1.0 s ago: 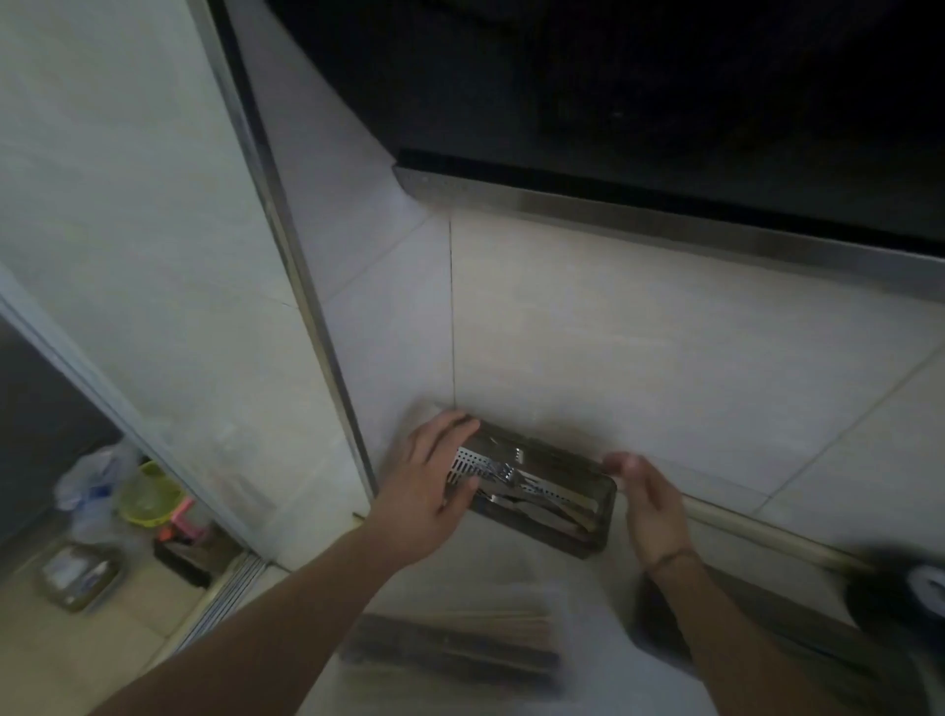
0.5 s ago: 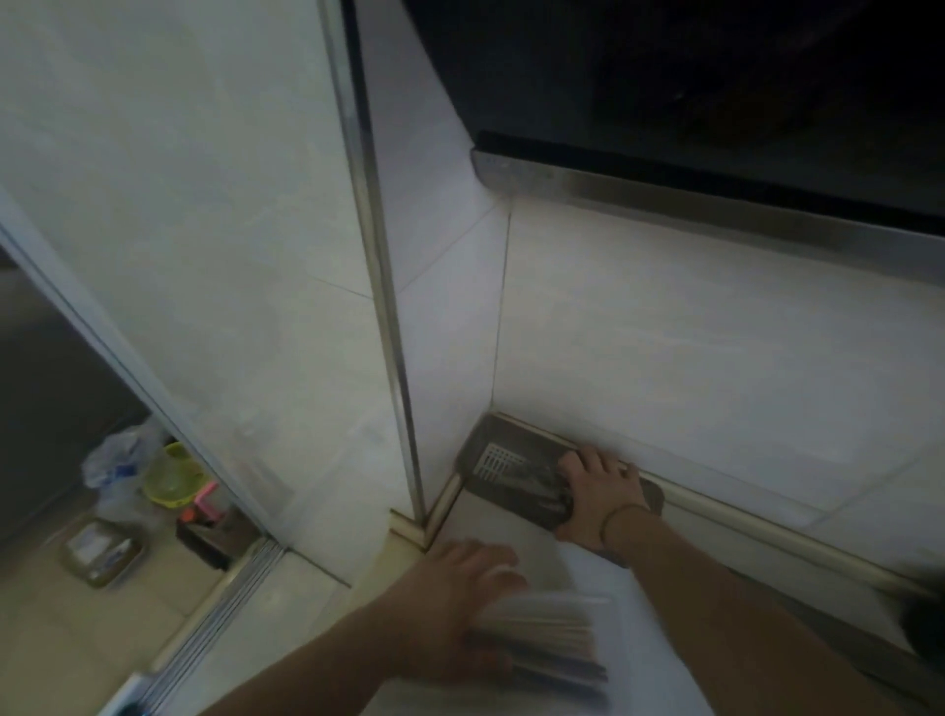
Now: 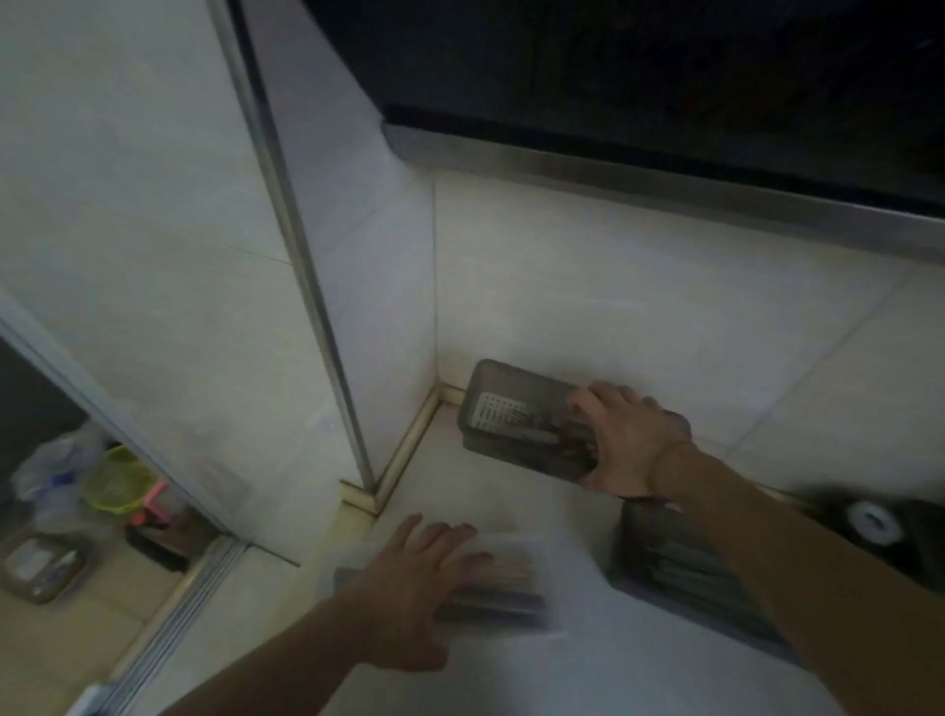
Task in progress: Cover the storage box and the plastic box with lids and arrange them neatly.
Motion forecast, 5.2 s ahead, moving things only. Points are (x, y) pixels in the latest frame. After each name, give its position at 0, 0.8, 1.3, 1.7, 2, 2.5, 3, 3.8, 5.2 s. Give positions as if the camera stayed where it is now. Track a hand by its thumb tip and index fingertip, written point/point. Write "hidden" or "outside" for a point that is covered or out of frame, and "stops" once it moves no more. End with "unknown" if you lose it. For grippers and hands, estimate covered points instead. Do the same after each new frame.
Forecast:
gray lidded box with metal cutlery: (564, 428) (795, 588) (795, 588) (795, 588) (795, 588) (790, 582) (566, 413) (517, 389) (524, 408)
clear plastic box with chopsticks: (443, 588) (485, 534) (499, 454) (510, 420) (526, 438) stops
gray lidded box with green chopsticks: (716, 590) (716, 590) (716, 590) (716, 590) (716, 590) (716, 590) (716, 590) (716, 590) (889, 526)
left hand: (446, 651)/(492, 550) (464, 566)/(526, 512) (422, 501)/(469, 461) (423, 435)/(450, 407) (538, 497)/(544, 454) (693, 574)/(679, 552) (484, 411)/(472, 401) (434, 405)/(430, 410) (688, 523)/(652, 487)
right hand: (575, 481)/(569, 403) (676, 619)/(664, 566) (563, 566)/(549, 523) (557, 459)/(550, 431) (642, 527)/(639, 507) (901, 658)/(919, 651) (642, 465)/(656, 454) (606, 434)/(604, 429) (890, 577)/(901, 571)

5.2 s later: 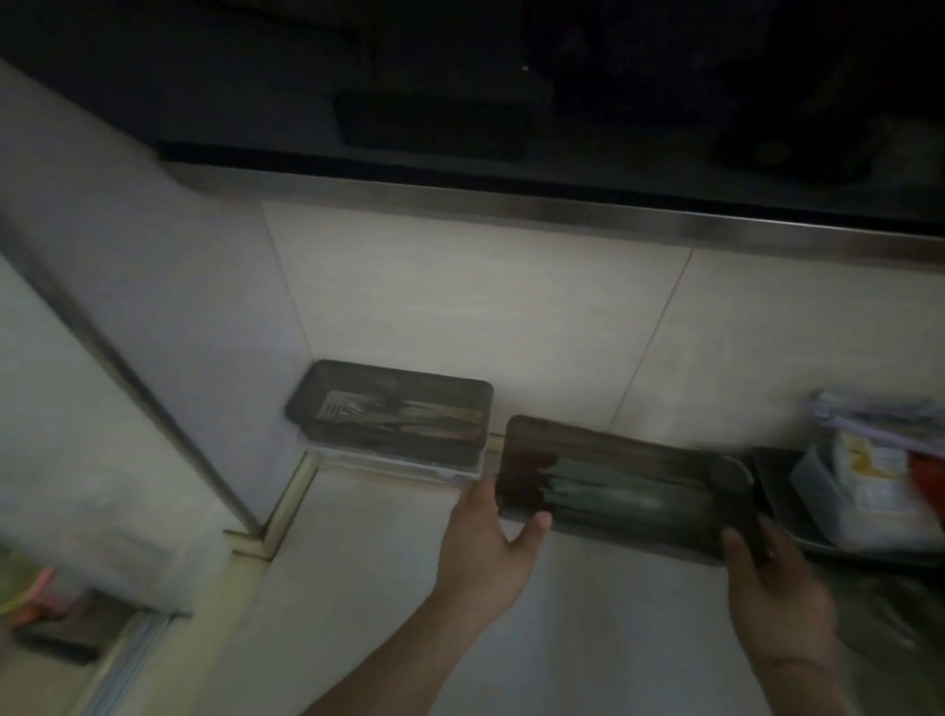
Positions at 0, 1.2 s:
gray lidded box with green chopsticks: (628, 490) (392, 386)
left hand: (547, 511)/(520, 482) (363, 429)/(297, 413)
right hand: (722, 527)/(740, 519) (466, 441)/(491, 407)

